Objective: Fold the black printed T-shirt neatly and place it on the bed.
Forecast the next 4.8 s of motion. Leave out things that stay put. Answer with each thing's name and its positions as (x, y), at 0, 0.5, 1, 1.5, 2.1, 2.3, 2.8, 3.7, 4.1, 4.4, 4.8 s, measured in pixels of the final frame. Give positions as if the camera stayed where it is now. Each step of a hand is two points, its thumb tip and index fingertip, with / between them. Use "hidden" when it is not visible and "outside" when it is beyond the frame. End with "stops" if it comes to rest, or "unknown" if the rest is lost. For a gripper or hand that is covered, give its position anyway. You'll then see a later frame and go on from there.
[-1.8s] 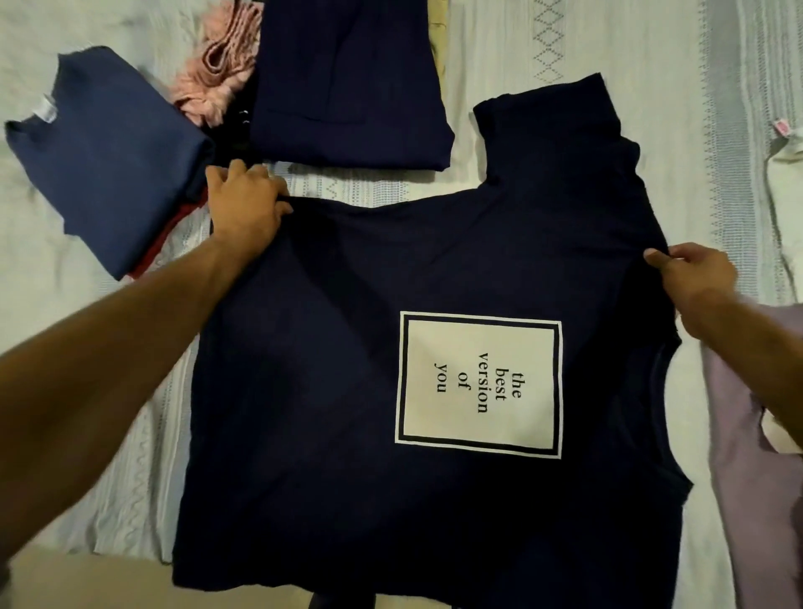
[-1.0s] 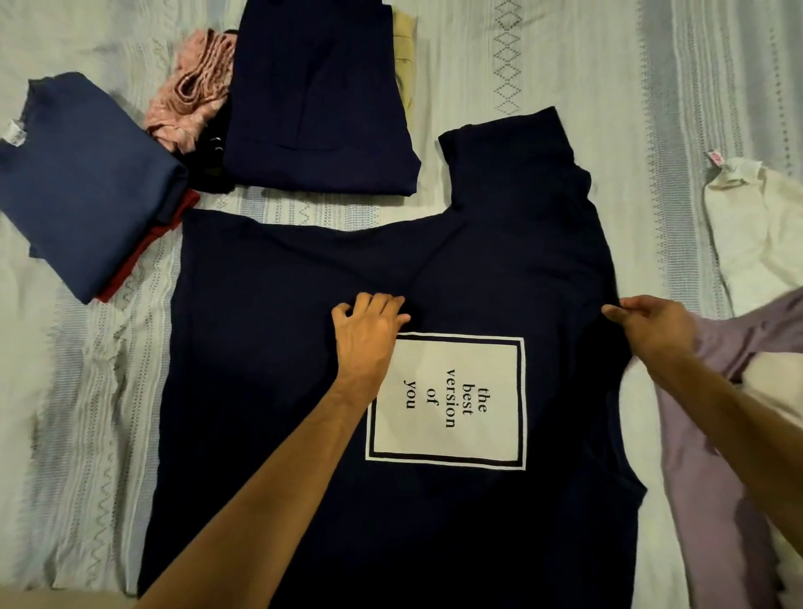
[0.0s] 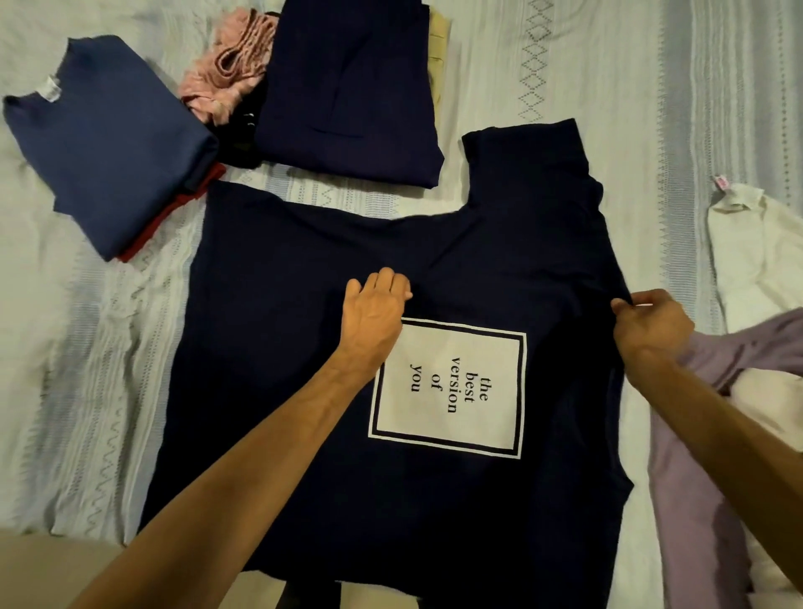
black T-shirt with white square print: (408, 377) (301, 404) (234, 424) (88, 463) hidden hidden hidden hidden hidden hidden hidden
left hand: (395, 288)/(394, 294) (265, 371)/(274, 370) (166, 461)/(165, 444) outside unknown
right hand: (621, 301)/(630, 304) (273, 297)/(250, 274) (184, 301)/(190, 307) (193, 302)/(188, 292) unknown

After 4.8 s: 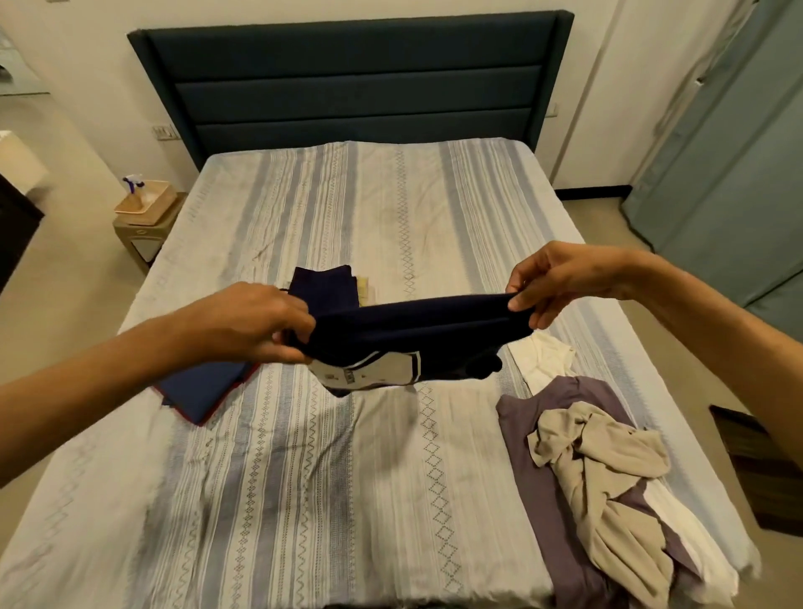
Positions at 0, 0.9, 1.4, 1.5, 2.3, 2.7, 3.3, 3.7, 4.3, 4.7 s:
black T-shirt with white square print: (412, 344) (399, 269) (413, 478) (409, 513) (413, 459) (413, 456) (412, 453) (413, 449) (411, 450) (395, 484)
left hand: (311, 361)/(306, 347) (316, 264)/(312, 257) (327, 601)/(332, 581) outside (366, 413)/(364, 406) (365, 409)/(362, 403) (364, 402)/(359, 397) (363, 405)/(359, 409) (373, 461)/(367, 456) (350, 509)/(352, 502)
right hand: (517, 308)/(514, 307) (488, 234)/(490, 231) (494, 554)/(504, 554) outside (458, 410)/(462, 409) (459, 403)/(461, 402) (457, 396)/(459, 395) (469, 397)/(475, 392) (405, 500)/(407, 506) (379, 527)/(388, 530)

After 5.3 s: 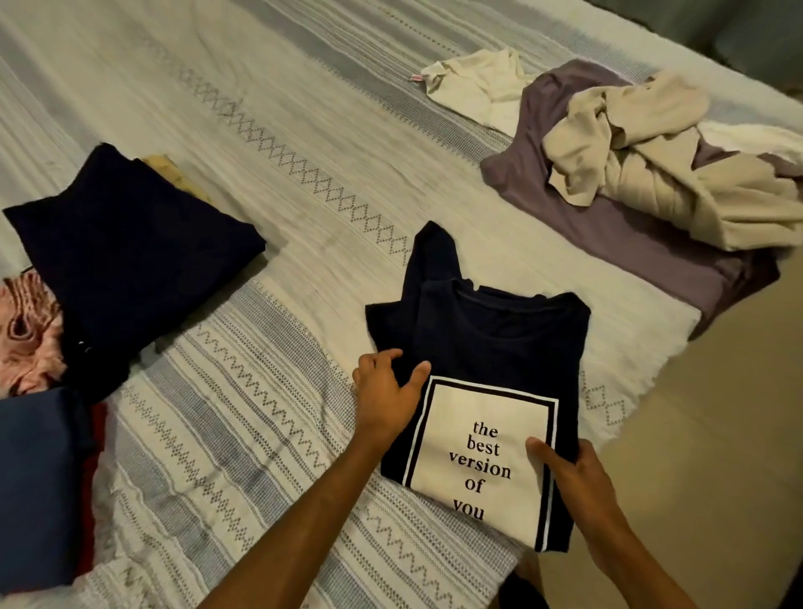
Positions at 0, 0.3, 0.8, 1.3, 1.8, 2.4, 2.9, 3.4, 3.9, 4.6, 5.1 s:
black T-shirt with white square print: (483, 408) (484, 400) (481, 394) (475, 380) (484, 390) (522, 404) (431, 386) (431, 391) (478, 440) (488, 433) (485, 404)
left hand: (424, 363)/(399, 352) (444, 370)/(416, 355) (480, 393)/(476, 373) (409, 389)/(392, 376) (470, 405)/(450, 388) (450, 435)/(434, 385) (387, 479)/(388, 465) (364, 399)/(374, 394) (410, 454)/(405, 435) (424, 455)/(418, 437) (404, 359)/(385, 358)
right hand: (533, 440)/(551, 438) (537, 411)/(572, 370) (509, 353)/(481, 340) (460, 310)/(450, 262) (524, 456)/(534, 433) (610, 437)/(592, 396) (561, 420)/(523, 382) (499, 367)/(506, 357) (547, 458)/(536, 414) (561, 415)/(572, 400) (544, 367)/(576, 361)

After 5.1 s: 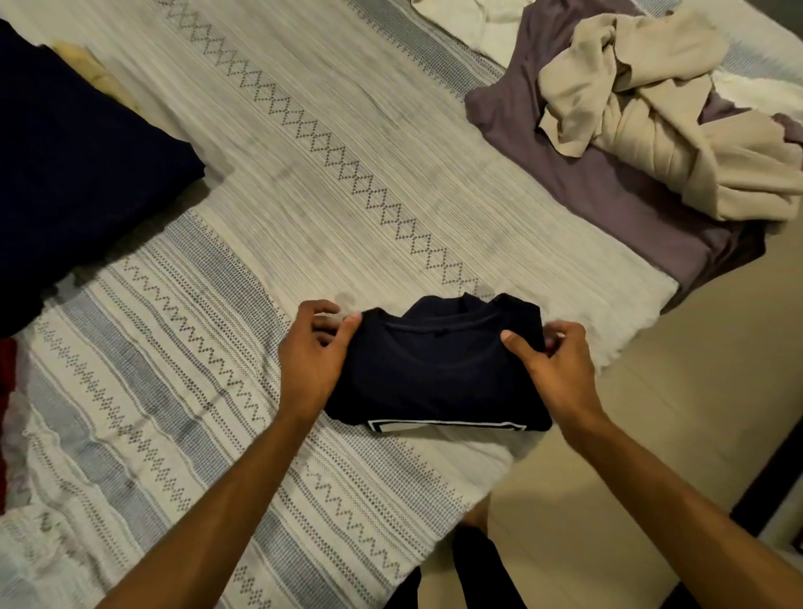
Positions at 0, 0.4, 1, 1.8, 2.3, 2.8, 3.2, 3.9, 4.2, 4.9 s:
black T-shirt with white square print: (439, 367) (427, 364) (110, 402) outside outside outside (194, 466) (205, 489) (131, 562) outside
left hand: (355, 313)/(334, 311) (374, 384)/(362, 368) (83, 545)/(93, 479) outside outside outside (86, 553)/(123, 566) (253, 593)/(221, 594) outside outside
right hand: (506, 331)/(542, 327) (476, 386)/(488, 342) (167, 379)/(137, 301) outside outside outside (275, 459)/(272, 424) (347, 444)/(346, 424) (263, 526)/(160, 530) (25, 367)/(5, 374)

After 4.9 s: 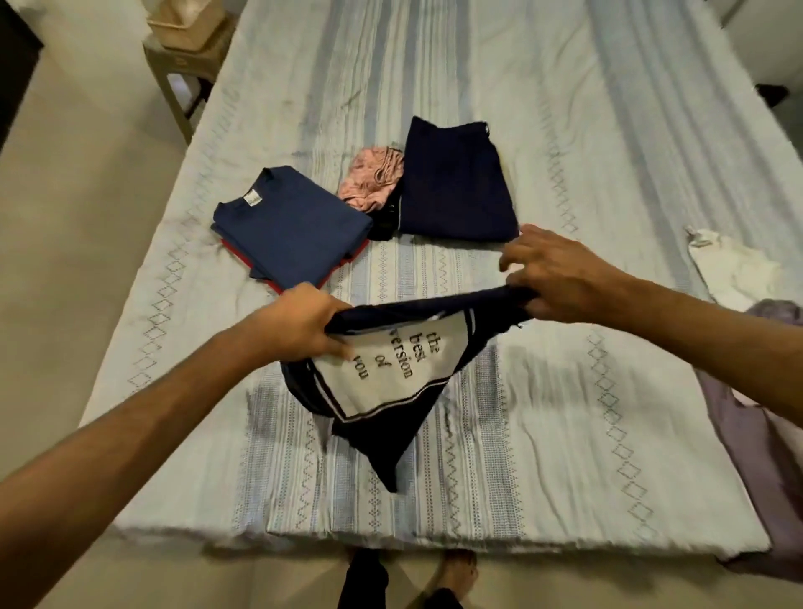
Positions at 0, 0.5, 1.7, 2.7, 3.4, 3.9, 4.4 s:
black T-shirt with white square print: (395, 364) (456, 296) (464, 397) (626, 389) hidden (506, 485) (437, 378)
left hand: (346, 345)/(345, 322) (364, 353)/(414, 326) (344, 387)/(329, 390) (357, 365)/(371, 349) unknown
right hand: (531, 294)/(521, 291) (682, 336)/(646, 333) (628, 510)/(631, 496) outside unknown

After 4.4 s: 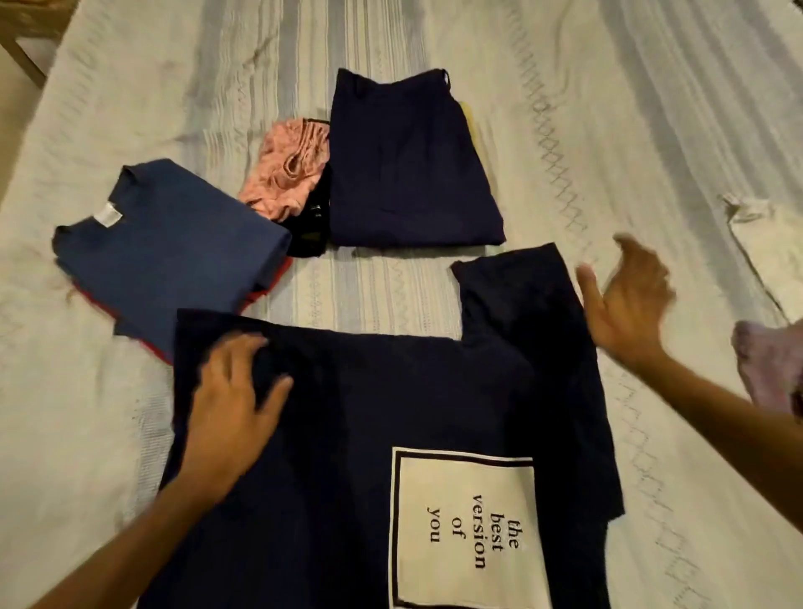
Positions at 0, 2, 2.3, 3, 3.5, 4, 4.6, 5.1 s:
black T-shirt with white square print: (395, 477) (403, 528) (367, 554) (248, 562) outside hidden hidden hidden
left hand: (297, 397)/(275, 365) (373, 507)/(384, 483) (334, 567)/(337, 547) outside outside unknown
right hand: (590, 288)/(622, 277) (665, 461)/(671, 462) (485, 374)/(500, 368) (172, 433)/(175, 434) (147, 400)/(151, 398) unknown

